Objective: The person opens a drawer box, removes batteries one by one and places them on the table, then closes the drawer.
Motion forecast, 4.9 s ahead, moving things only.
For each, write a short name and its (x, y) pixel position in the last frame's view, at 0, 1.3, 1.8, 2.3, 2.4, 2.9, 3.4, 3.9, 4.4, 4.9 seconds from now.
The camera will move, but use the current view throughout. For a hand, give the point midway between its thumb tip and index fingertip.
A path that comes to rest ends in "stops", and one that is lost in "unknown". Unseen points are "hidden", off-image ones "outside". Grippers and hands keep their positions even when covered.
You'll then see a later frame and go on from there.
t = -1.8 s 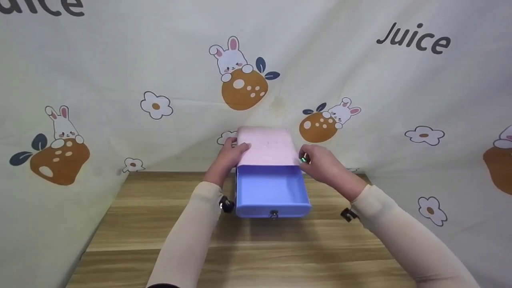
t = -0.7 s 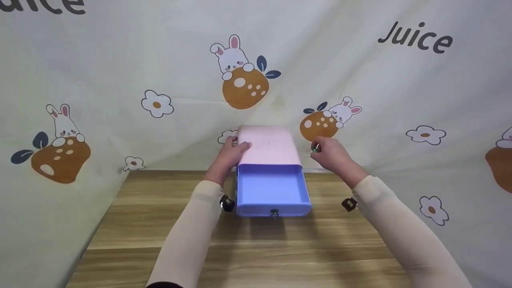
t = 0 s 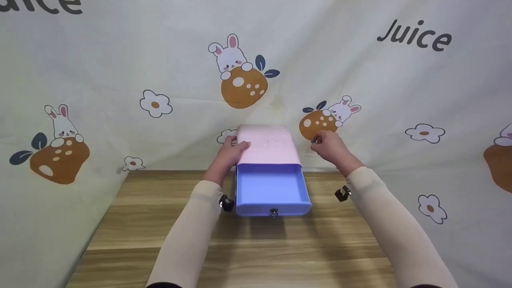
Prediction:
green and black battery: (315, 141) (311, 152) (308, 161) (306, 169) (306, 170) hidden hidden hidden hidden hidden
right hand: (310, 147) (306, 156) (304, 166) (303, 172) (302, 174) (302, 178) (302, 182) stops

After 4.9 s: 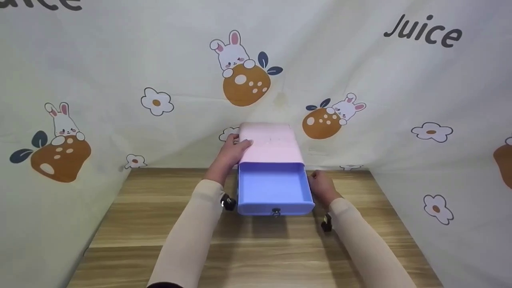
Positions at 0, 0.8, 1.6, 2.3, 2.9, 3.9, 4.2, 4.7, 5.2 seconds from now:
right hand: (306, 182) (305, 169) (293, 193) (277, 227) (273, 226) (272, 224) stops

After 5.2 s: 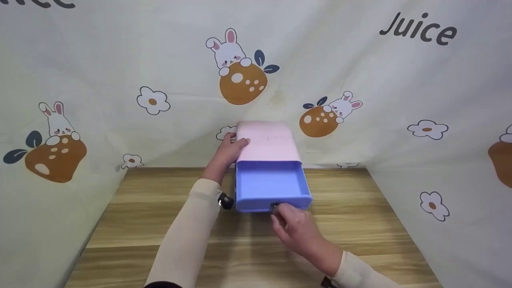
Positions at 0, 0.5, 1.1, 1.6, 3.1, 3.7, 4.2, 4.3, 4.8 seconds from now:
blue plastic drawer: (273, 186) (272, 184) (271, 182) (271, 180) (270, 175) (270, 173) stops
right hand: (272, 220) (271, 217) (269, 212) (269, 208) (268, 194) (267, 189) (267, 187) stops

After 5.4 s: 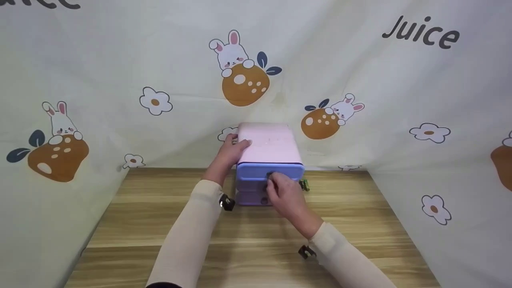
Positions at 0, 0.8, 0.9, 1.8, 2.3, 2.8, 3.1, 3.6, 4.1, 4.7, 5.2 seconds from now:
right hand: (267, 186) (266, 184) (266, 183) (266, 182) (269, 182) (264, 201) (262, 200) (261, 200) (262, 198) (262, 199) (263, 203)

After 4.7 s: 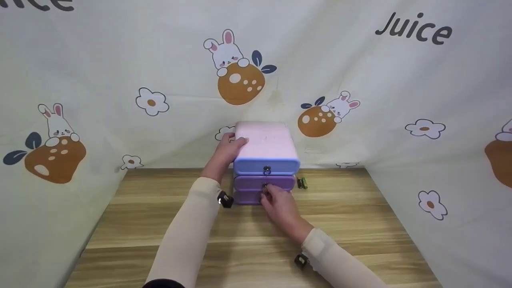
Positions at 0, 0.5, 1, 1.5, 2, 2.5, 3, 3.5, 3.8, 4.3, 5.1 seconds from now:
purple plastic drawer: (265, 183) (265, 185) (265, 188) (265, 189) (266, 190) (266, 192) (266, 193) (266, 194) stops
right hand: (260, 198) (261, 202) (261, 207) (262, 211) (262, 212) (262, 217) (262, 219) (263, 220) (263, 221) (263, 223) (263, 227)

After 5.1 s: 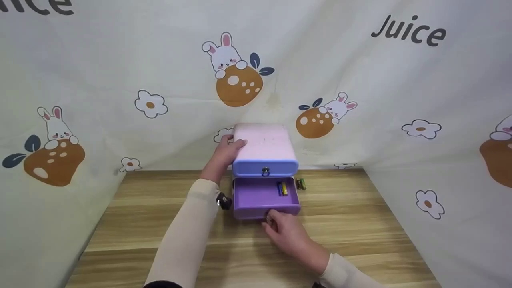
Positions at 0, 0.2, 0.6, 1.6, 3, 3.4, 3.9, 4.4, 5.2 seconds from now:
right hand: (262, 228) (263, 228) (262, 231) (262, 234) (271, 203) (272, 198) (269, 198) (275, 197) (275, 195)

